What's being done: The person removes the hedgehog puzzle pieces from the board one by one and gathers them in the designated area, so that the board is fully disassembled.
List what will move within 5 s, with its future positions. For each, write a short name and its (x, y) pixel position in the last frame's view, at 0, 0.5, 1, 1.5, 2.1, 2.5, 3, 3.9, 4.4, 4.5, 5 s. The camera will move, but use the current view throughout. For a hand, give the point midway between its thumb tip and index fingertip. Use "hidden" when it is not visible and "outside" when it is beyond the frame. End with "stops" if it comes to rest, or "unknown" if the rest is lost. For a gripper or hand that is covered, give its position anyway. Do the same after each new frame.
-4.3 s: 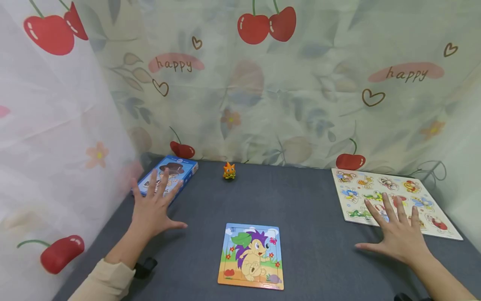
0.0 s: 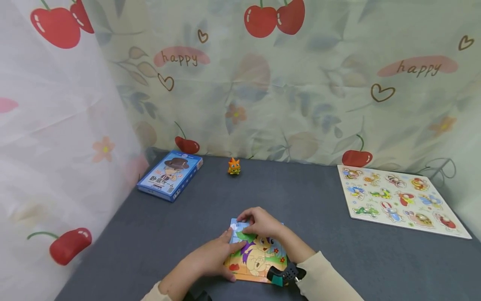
blue corner puzzle piece with green leaf: (242, 230) (243, 230) (247, 225) (267, 222) (296, 223) (305, 226) (305, 230) stops
right hand: (240, 224) (244, 222) (251, 217) (269, 213) (297, 213) (305, 217) (304, 221) (304, 223) (291, 219) (284, 220) (259, 226)

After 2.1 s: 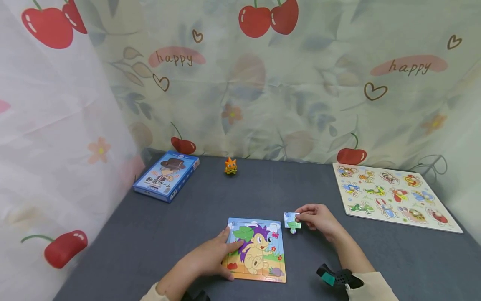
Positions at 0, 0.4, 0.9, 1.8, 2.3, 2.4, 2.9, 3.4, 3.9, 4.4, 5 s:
blue corner puzzle piece with green leaf: (292, 221) (301, 224) (301, 227) stops
puzzle piece with green leaf and purple spikes: (256, 231) (256, 231) (256, 231) (256, 231) (256, 231) (256, 231) (256, 231) (254, 230) (255, 228) (256, 228) (265, 224)
right hand: (293, 211) (301, 215) (300, 219) (300, 221) (288, 217) (280, 218) (257, 225) (249, 226) (252, 223) (258, 223) (268, 215)

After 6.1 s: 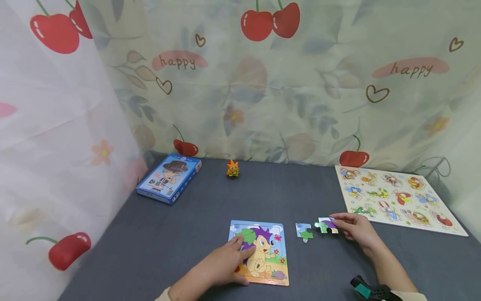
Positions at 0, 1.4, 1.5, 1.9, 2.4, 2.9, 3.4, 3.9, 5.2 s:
blue corner puzzle piece with pink butterfly: (273, 234) (273, 234) (273, 234) (273, 234) (273, 234) (273, 234) (273, 234) (274, 232) (300, 226)
right hand: (328, 215) (326, 227) (326, 227) (326, 226) (299, 220) (272, 226) (265, 229) (269, 226) (299, 216)

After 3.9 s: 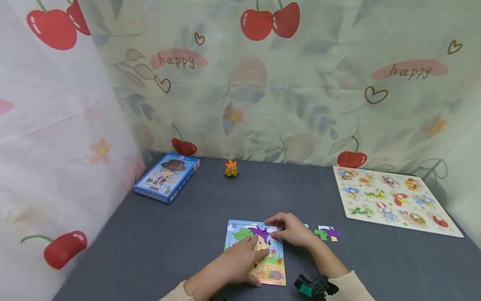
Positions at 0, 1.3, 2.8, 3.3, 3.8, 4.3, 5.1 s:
blue corner puzzle piece with pink butterfly: (271, 232) (298, 226) (355, 232) (357, 235) stops
right hand: (267, 226) (297, 216) (350, 221) (354, 225) stops

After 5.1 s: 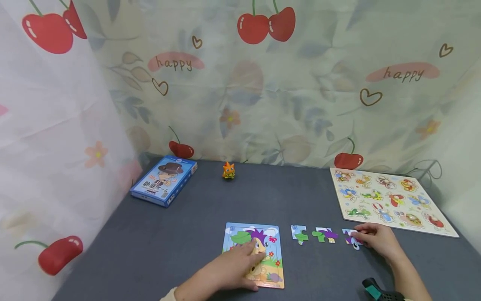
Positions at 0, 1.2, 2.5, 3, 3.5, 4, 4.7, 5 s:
puzzle piece with red flowers and purple spikes: hidden (235, 252) (235, 252) (235, 250) (237, 249) (252, 246) (284, 245) (297, 251)
left hand: (262, 267) (236, 248) unknown
right hand: (349, 228) (278, 223) (239, 244) (238, 241) (239, 238) (256, 237) (286, 236) (297, 242)

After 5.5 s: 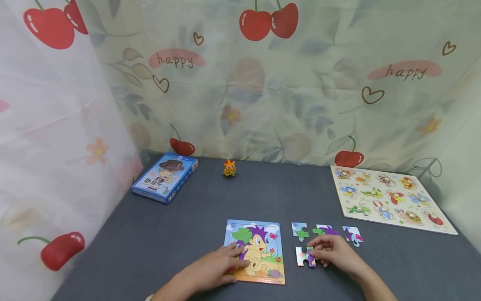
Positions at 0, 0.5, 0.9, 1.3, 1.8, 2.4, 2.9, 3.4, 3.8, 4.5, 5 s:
puzzle piece with beige hedgehog body: (253, 250) (253, 250) (253, 250) (253, 250) (253, 250) (253, 250) (253, 250) (253, 249) (254, 249) (276, 247) (296, 250)
right hand: (305, 246) (306, 249) (307, 252) (306, 254) (301, 244) (261, 238) (253, 239) (253, 237) (254, 233) (274, 229) (293, 231)

